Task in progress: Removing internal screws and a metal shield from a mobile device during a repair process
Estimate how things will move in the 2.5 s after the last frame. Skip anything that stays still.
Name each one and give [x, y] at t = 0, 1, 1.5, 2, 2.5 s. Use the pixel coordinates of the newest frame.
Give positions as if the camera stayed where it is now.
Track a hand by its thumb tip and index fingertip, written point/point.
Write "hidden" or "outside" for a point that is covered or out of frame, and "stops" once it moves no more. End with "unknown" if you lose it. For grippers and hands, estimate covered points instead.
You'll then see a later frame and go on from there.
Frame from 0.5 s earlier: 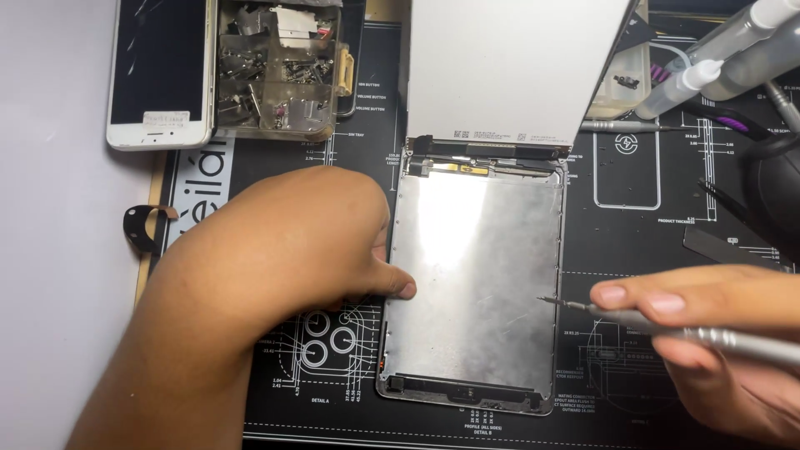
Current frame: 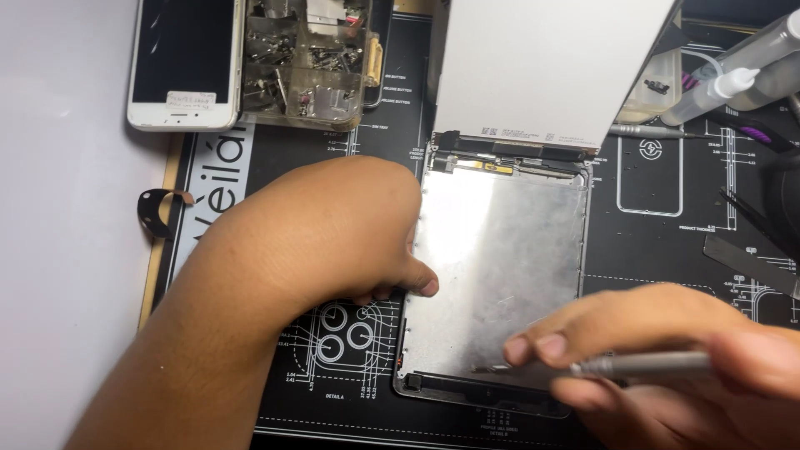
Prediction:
silver precision screwdriver with red cap: [612, 366] [430, 328] [427, 350] [426, 383] [423, 409]
right hand: [696, 328]/[563, 364] [425, 359]/[451, 286] [448, 361]/[440, 353] [411, 435]/[417, 374] [436, 420]/[390, 374]

